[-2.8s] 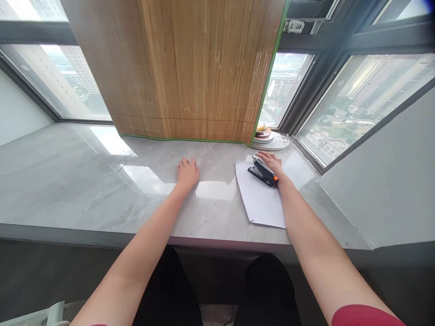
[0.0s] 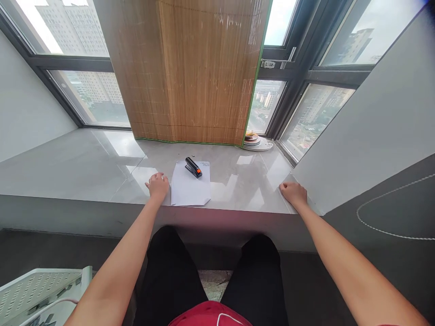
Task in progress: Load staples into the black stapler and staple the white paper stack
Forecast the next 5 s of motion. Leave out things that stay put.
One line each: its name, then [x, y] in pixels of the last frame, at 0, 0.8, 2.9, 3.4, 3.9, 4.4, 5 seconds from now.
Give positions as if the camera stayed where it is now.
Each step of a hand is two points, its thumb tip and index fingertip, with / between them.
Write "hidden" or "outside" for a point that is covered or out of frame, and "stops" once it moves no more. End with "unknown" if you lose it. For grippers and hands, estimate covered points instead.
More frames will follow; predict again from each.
black stapler: [194, 168] [199, 168] [224, 170] stops
white paper stack: [191, 184] [198, 185] [223, 188] stops
left hand: [164, 178]/[165, 176] [204, 185]/[193, 175] unknown
right hand: [283, 186]/[282, 193] [284, 185]/[282, 191] [285, 186]/[284, 192] [285, 187]/[285, 193] [284, 186]/[284, 192] [283, 185]/[282, 193] [223, 174]/[226, 170]

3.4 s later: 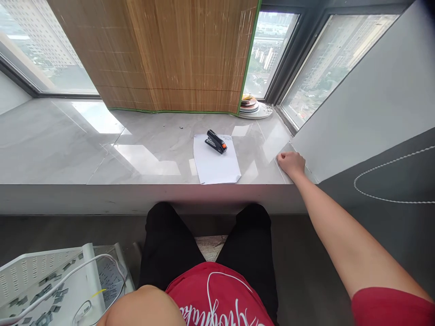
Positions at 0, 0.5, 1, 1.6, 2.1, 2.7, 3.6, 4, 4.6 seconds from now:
black stapler: [216, 142] [216, 142] [216, 142] [214, 142] [213, 147] [214, 148] [213, 147] [210, 146] [208, 148]
right hand: [281, 157]/[280, 163] [280, 156]/[278, 163] [279, 156]/[277, 163] [215, 147]/[218, 143] [220, 150]/[215, 139] [229, 157]/[225, 143] [216, 150]/[218, 142] [210, 149]/[210, 145] [201, 151]/[193, 151]

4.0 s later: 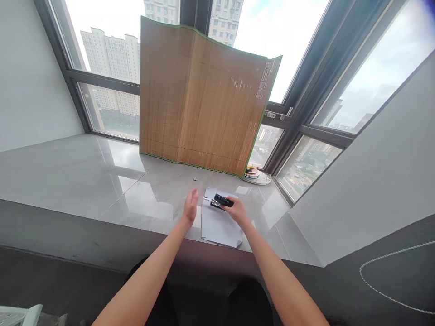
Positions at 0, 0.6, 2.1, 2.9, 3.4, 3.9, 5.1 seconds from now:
small metal staple strips: hidden [204, 199] [216, 215] [253, 187] stops
left hand: [198, 194]/[200, 189] [193, 195]/[201, 189] [218, 213]/[215, 221] [184, 201]/[181, 197] [184, 201]/[180, 199] [184, 201]/[180, 201] [193, 197]/[195, 199]
right hand: [222, 205]/[222, 201] [218, 208]/[209, 205] [217, 219]/[214, 216] [253, 189]/[251, 189] [254, 197]/[253, 193] [250, 191]/[253, 199] [243, 192]/[251, 198]

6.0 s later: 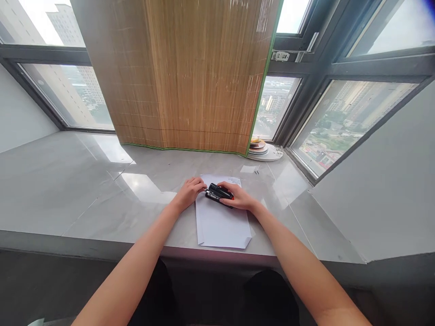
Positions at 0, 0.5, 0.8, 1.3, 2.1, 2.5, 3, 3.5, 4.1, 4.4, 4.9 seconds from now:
black stapler: [219, 194] [223, 190] [226, 186] [218, 200] [218, 191] [218, 191] [221, 190] [256, 193] stops
white paper stack: [222, 215] [222, 215] [222, 215] [222, 215] [222, 215] [223, 213] [224, 211] [260, 212] stops
left hand: [203, 188]/[207, 190] [202, 188]/[205, 188] [201, 186]/[206, 186] [208, 199]/[206, 192] [190, 184]/[192, 181] [190, 186]/[192, 187] [191, 185]/[192, 186] [191, 185]/[193, 187] [191, 185]/[193, 187] [187, 185]/[192, 183] [144, 188]/[137, 183]
right hand: [220, 200]/[215, 190] [224, 192]/[220, 186] [227, 188]/[223, 182] [218, 203]/[212, 195] [218, 195]/[216, 188] [218, 195]/[217, 191] [221, 195]/[221, 190] [256, 197]/[255, 192] [281, 183]/[288, 192] [279, 183]/[284, 192] [267, 182]/[271, 187]

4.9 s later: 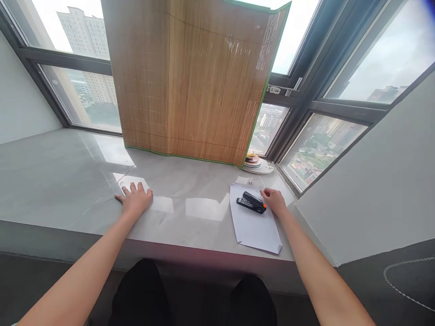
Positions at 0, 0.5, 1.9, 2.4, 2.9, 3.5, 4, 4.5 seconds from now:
black stapler: [251, 203] [242, 201] [172, 192] [172, 192] [170, 191] [211, 194] stops
white paper stack: [254, 219] [244, 220] [172, 208] [172, 208] [172, 207] [212, 210] stops
left hand: [148, 189]/[141, 184] [148, 190]/[140, 184] [147, 190]/[142, 186] [147, 189]/[141, 186] [174, 203]/[157, 192] [213, 206]/[198, 194] [192, 196]/[192, 190] [188, 195]/[187, 187]
right hand: [260, 192]/[263, 197] [237, 188]/[237, 183] [265, 185]/[271, 195] [270, 187]/[274, 197] unknown

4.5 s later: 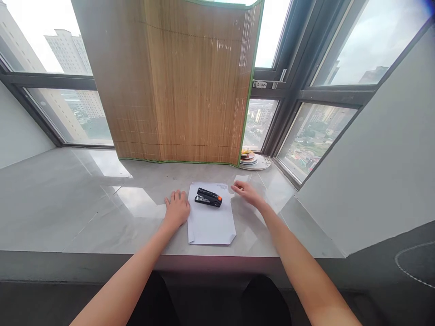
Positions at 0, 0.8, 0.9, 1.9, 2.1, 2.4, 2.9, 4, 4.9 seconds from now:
black stapler: [209, 197] [236, 174] [240, 174] [237, 181] [236, 182] [234, 182] [231, 183] stops
left hand: [185, 201]/[184, 193] [187, 200]/[184, 193] [187, 200]/[184, 193] [209, 185]/[213, 184] [208, 185]/[212, 184] [216, 189]/[219, 187] [220, 196]/[226, 191] stops

